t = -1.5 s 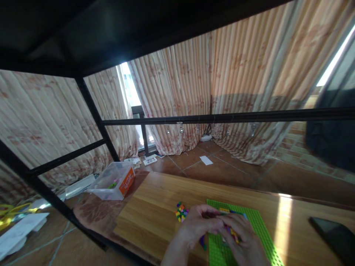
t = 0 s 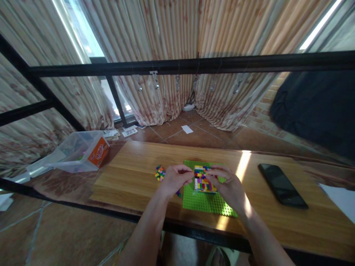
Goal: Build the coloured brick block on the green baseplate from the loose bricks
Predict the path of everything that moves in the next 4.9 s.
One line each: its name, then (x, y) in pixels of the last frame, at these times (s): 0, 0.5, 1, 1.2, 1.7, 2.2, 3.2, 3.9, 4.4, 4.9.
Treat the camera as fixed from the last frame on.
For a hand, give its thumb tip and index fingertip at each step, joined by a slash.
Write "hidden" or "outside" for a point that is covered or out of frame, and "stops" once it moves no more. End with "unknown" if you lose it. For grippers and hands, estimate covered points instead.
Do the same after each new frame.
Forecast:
small red brick: (193, 174) (195, 176) (195, 178) (195, 177) (196, 176) (200, 176) hidden hidden hidden hidden
left hand: (195, 174)/(194, 175) (194, 179)/(195, 180) (195, 180)/(197, 181) (195, 180)/(196, 181) (196, 180)/(198, 179) (201, 179)/(202, 178) (199, 179)/(204, 183) (199, 177)/(201, 181) (197, 176)/(198, 182) (197, 176)/(198, 180)
right hand: (207, 176)/(205, 174) (203, 177)/(201, 176) (204, 176)/(202, 177) (204, 176)/(202, 177) (207, 174)/(204, 171) (204, 175)/(200, 176) (208, 176)/(206, 172) (207, 176)/(204, 170) (207, 177)/(203, 168) (207, 176)/(204, 166)

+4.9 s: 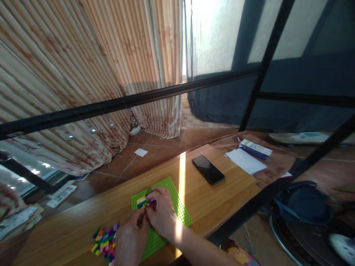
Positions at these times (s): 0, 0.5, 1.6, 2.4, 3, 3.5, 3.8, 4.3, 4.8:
small purple brick: hidden hidden hidden hidden hidden (118, 226) (133, 215) (145, 211) (145, 208)
left hand: (144, 215)/(147, 218) (146, 216)/(148, 216) (145, 216)/(148, 216) (123, 220)/(129, 219) (116, 234)/(122, 233) (116, 231)/(122, 227) (131, 220)/(137, 218) (143, 215)/(149, 211) (145, 214)/(148, 203)

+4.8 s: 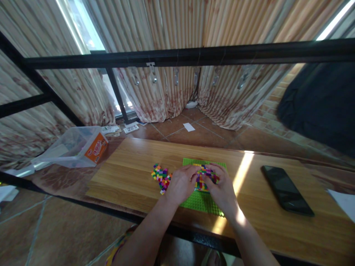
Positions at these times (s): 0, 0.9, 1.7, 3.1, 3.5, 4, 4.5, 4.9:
small dark green brick: hidden hidden (156, 165) (190, 169) (190, 173) (193, 177) (193, 176) hidden
left hand: (196, 176)/(203, 171) (195, 176)/(201, 169) (153, 168)/(158, 165) (188, 173)/(193, 170) (185, 177)/(192, 175) (189, 181)/(196, 178) (189, 182)/(195, 183) (189, 182)/(195, 184)
right hand: (204, 174)/(205, 167) (202, 174)/(203, 168) (201, 175)/(203, 170) (204, 171)/(199, 169) (198, 175)/(193, 173) (197, 175)/(195, 174) stops

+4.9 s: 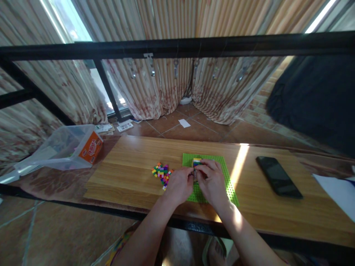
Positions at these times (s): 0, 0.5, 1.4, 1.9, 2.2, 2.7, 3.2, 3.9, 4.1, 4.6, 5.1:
left hand: (191, 176)/(197, 178) (194, 168)/(192, 162) (202, 165)/(202, 161) (206, 159)/(200, 156) (202, 157)/(194, 155) (204, 156)/(197, 154) (208, 153)/(200, 152) (187, 149)/(185, 149) (186, 154)/(186, 154) (192, 164)/(195, 163) (193, 168)/(195, 166)
right hand: (199, 170)/(194, 170) (194, 173)/(189, 166) (199, 170)/(196, 166) (201, 164)/(198, 163) (200, 162)/(199, 157) (204, 161)/(201, 154) (209, 158)/(204, 154) (218, 154)/(215, 151) (218, 155)/(215, 153) (215, 159)/(213, 156) (201, 171)/(196, 167)

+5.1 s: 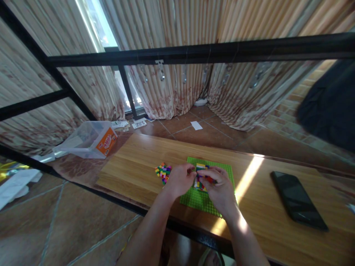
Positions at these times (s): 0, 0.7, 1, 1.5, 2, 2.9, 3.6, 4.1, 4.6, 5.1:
left hand: (195, 173)/(197, 171) (197, 176)/(198, 173) (197, 177)/(198, 173) (198, 177)/(198, 173) (166, 172)/(171, 171) (174, 173)/(177, 174) (176, 173)/(179, 174) (177, 170)/(181, 173) (199, 176)/(204, 177) (198, 177)/(202, 177)
right hand: (202, 177)/(198, 173) (207, 175)/(204, 168) (205, 175)/(203, 169) (205, 175)/(200, 169) (207, 172)/(205, 169) (207, 172)/(204, 169) (207, 172)/(203, 170) (207, 172)/(203, 169) (210, 169)/(205, 168) (210, 170)/(206, 168)

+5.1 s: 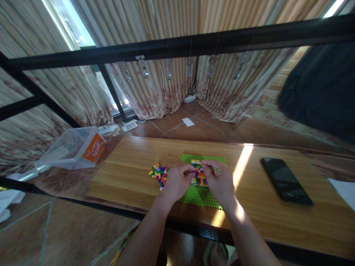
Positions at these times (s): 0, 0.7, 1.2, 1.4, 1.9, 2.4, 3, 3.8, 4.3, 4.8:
left hand: (194, 174)/(198, 173) (194, 174)/(198, 174) (193, 175)/(197, 176) (192, 174)/(195, 176) (192, 176)/(195, 178) (193, 175)/(195, 178) (166, 180)/(170, 180) (175, 174)/(179, 175) (192, 171)/(192, 164) (195, 172)/(194, 165)
right hand: (205, 165)/(200, 163) (204, 165)/(199, 164) (204, 166)/(199, 164) (203, 167)/(199, 165) (198, 169)/(196, 165) (199, 169)/(195, 164) (198, 169)/(197, 166) (200, 168)/(197, 166) (195, 169)/(191, 164) (194, 170)/(190, 169)

